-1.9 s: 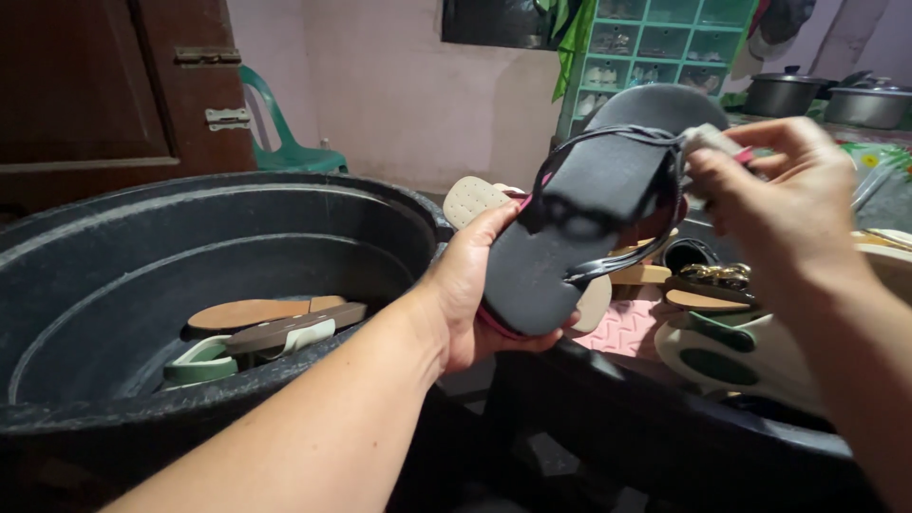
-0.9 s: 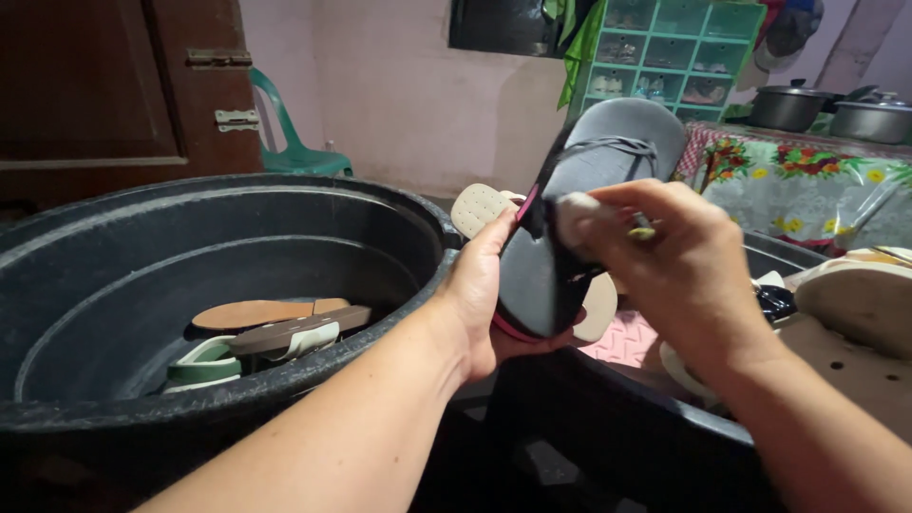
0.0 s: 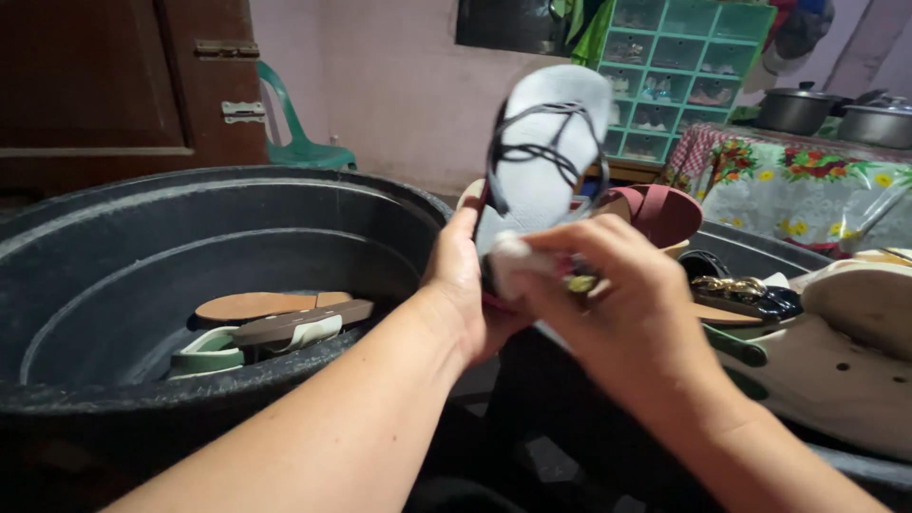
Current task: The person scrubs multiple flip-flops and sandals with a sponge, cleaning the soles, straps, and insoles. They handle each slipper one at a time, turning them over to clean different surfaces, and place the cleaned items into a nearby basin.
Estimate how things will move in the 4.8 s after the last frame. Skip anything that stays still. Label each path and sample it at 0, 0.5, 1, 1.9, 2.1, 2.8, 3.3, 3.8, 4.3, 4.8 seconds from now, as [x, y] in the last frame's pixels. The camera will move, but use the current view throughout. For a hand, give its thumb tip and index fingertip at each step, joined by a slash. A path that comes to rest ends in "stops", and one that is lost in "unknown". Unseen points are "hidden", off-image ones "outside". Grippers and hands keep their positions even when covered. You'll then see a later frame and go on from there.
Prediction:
black flip-flop with pink stripe: [544, 182] [578, 188] [541, 212] [556, 278] [585, 269] [608, 249] [619, 278] [614, 281] [599, 275] [601, 273]
whitish cleaning sponge cloth: [520, 262] [574, 234] [571, 241] [566, 264] [672, 234] [689, 188] [652, 208] [626, 223] [613, 222] [630, 216]
left hand: [475, 188]/[538, 215] [512, 193]/[571, 220] [510, 206]/[521, 209] [522, 259]/[524, 245] [531, 263]/[531, 250] [548, 231]/[567, 238] [598, 292]/[609, 243] [581, 293]/[585, 250] [562, 295]/[573, 248] [556, 295]/[568, 248]
right hand: [524, 287]/[534, 248] [568, 249]/[574, 215] [568, 257]/[569, 221] [575, 283]/[580, 239] [659, 226]/[672, 197] [675, 199]/[694, 162] [652, 223]/[662, 181] [620, 242]/[624, 208] [613, 235]/[617, 205] [639, 232]/[648, 195]

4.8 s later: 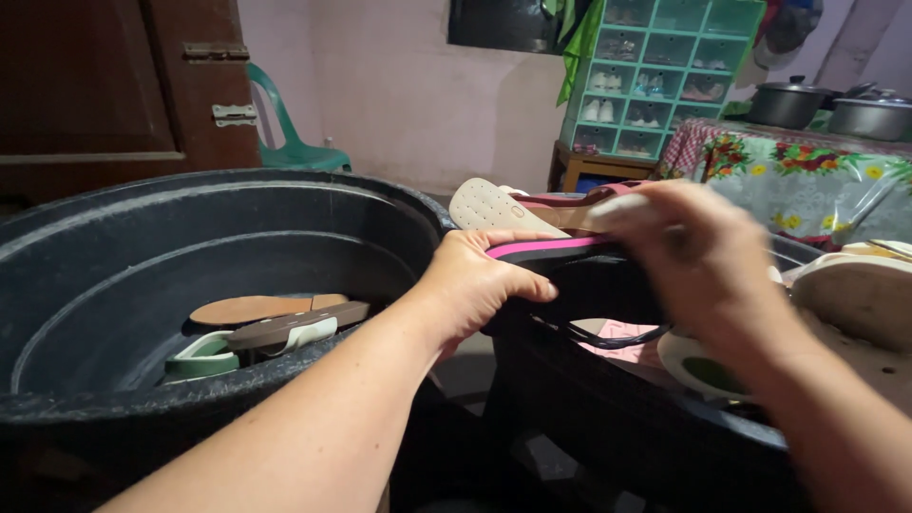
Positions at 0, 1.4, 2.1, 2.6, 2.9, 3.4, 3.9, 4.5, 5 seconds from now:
black flip-flop with pink stripe: [596, 274] [578, 215] [598, 222] [550, 204] [570, 204] [481, 216] [428, 197] [446, 214] [473, 212]
whitish cleaning sponge cloth: [624, 217] [655, 220] [703, 213] [600, 240] [612, 236] [605, 230] [461, 260] [613, 253] [611, 273]
left hand: [550, 296]/[562, 249] [512, 221]/[534, 239] [533, 232]/[552, 249] [498, 216]/[525, 232] [512, 216]/[542, 233] [493, 223]/[522, 215] [503, 200]/[518, 218] [453, 188]/[495, 197] [434, 178]/[513, 201]
right hand: [633, 233]/[642, 196] [638, 220]/[646, 207] [678, 218]/[695, 205] [591, 258]/[575, 242] [593, 249]/[582, 234] [604, 228]/[588, 212] [468, 276]/[473, 236] [597, 255]/[602, 223] [586, 276]/[588, 245]

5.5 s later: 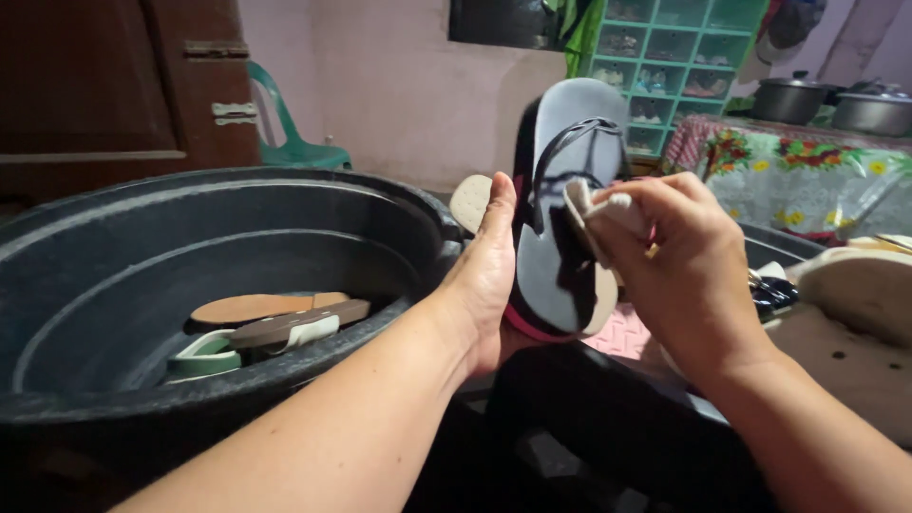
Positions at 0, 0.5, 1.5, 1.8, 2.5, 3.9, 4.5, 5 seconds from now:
black flip-flop with pink stripe: [559, 207] [580, 223] [618, 280] [580, 286] [590, 221] [497, 199] [517, 203] [606, 246]
whitish cleaning sponge cloth: [601, 217] [630, 213] [714, 198] [622, 204] [685, 194] [490, 303] [545, 289] [722, 190]
left hand: [491, 177]/[583, 226] [512, 184]/[592, 239] [580, 228]/[615, 294] [553, 217]/[598, 280] [523, 196]/[595, 253] [461, 180]/[528, 205] [491, 199]/[533, 206] [555, 205]/[601, 241]
right hand: [591, 218]/[596, 194] [613, 219]/[629, 202] [708, 200]/[697, 178] [621, 208]/[613, 202] [679, 211]/[659, 195] [492, 320]/[494, 298] [550, 295]/[539, 276] [705, 194]/[697, 172]

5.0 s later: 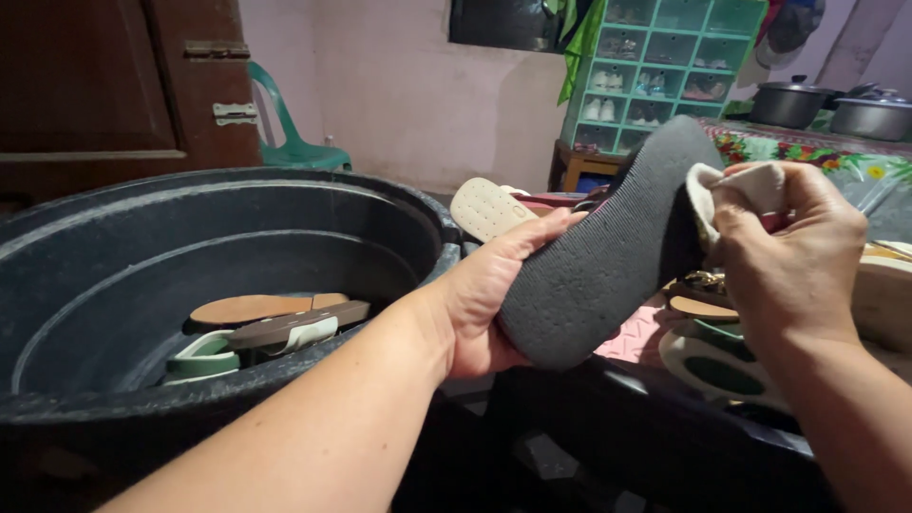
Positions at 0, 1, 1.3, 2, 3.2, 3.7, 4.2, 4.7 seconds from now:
black flip-flop with pink stripe: [613, 249] [610, 211] [620, 271] [622, 276] [522, 205] [527, 207] [576, 230] [546, 215]
whitish cleaning sponge cloth: [731, 197] [564, 249] [742, 178] [769, 185] [511, 280] [529, 267] [611, 295] [649, 251]
left hand: [564, 208]/[608, 245] [538, 200]/[602, 219] [563, 224]/[608, 247] [565, 242]/[608, 248] [473, 189]/[529, 208] [485, 202]/[539, 220] [565, 242]/[566, 207] [526, 228]/[553, 227]
right hand: [713, 200]/[706, 178] [581, 265]/[584, 261] [719, 178]/[711, 159] [766, 212]/[751, 175] [509, 300]/[489, 265] [531, 295]/[519, 267] [599, 239]/[587, 238] [630, 245]/[618, 247]

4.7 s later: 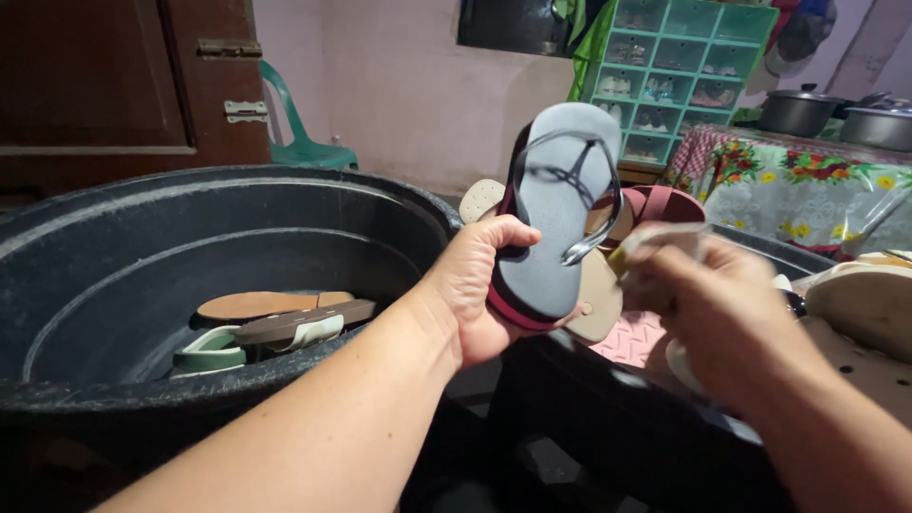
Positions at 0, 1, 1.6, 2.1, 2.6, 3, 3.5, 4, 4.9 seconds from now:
black flip-flop with pink stripe: [556, 214] [575, 203] [592, 235] [605, 262] [612, 222] [582, 228] [564, 213] [568, 215] [476, 202]
whitish cleaning sponge cloth: [658, 251] [532, 234] [695, 169] [668, 172] [671, 195] [658, 252] [543, 225] [551, 229] [464, 276]
left hand: [535, 227]/[562, 226] [498, 185]/[572, 221] [540, 197]/[588, 236] [573, 216]/[612, 255] [550, 196]/[597, 230] [524, 199]/[577, 224] [502, 194]/[563, 219] [506, 201]/[564, 221] [430, 204]/[478, 210]
right hand: [639, 244]/[627, 246] [543, 281]/[541, 242] [707, 208]/[689, 182] [688, 195]/[686, 173] [676, 218]/[676, 196] [670, 259]/[654, 248] [551, 277]/[547, 232] [559, 275]/[560, 234] [502, 300]/[486, 259]

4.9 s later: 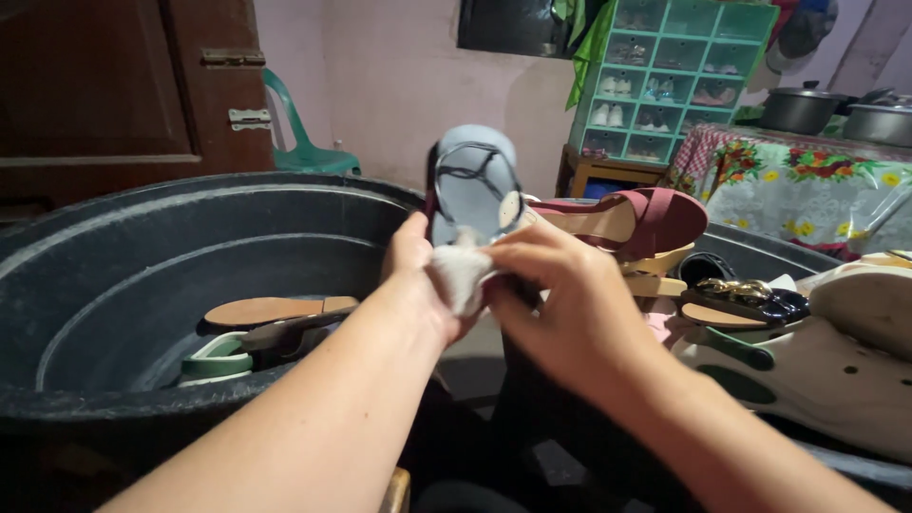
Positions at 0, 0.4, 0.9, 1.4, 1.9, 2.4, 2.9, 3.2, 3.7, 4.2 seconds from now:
black flip-flop with pink stripe: [475, 200] [282, 312] stops
whitish cleaning sponge cloth: [462, 274] [520, 235] [568, 247] [592, 284] [610, 276] [688, 260] [711, 194] [569, 246] [563, 247] [568, 237]
beige flip-flop: [512, 209] [512, 209] [528, 254] [535, 248] [529, 217] [593, 200] [560, 250] [572, 243] [561, 235] [574, 230]
left hand: [428, 202]/[477, 208] [353, 193]/[420, 221] [413, 200]/[476, 219] [443, 206]/[498, 230] [442, 222]/[509, 251] [505, 181]/[630, 193] [549, 264]/[587, 258] [556, 224]/[611, 242] [519, 198]/[597, 223] [529, 192]/[608, 223]
right hand: [499, 297]/[483, 256] [521, 261]/[509, 237] [575, 264]/[566, 264] [591, 299]/[590, 300] [644, 265]/[630, 246] [710, 246]/[699, 232] [735, 191]/[715, 171] [592, 245]/[560, 176] [555, 255]/[543, 225] [563, 248]/[559, 225]

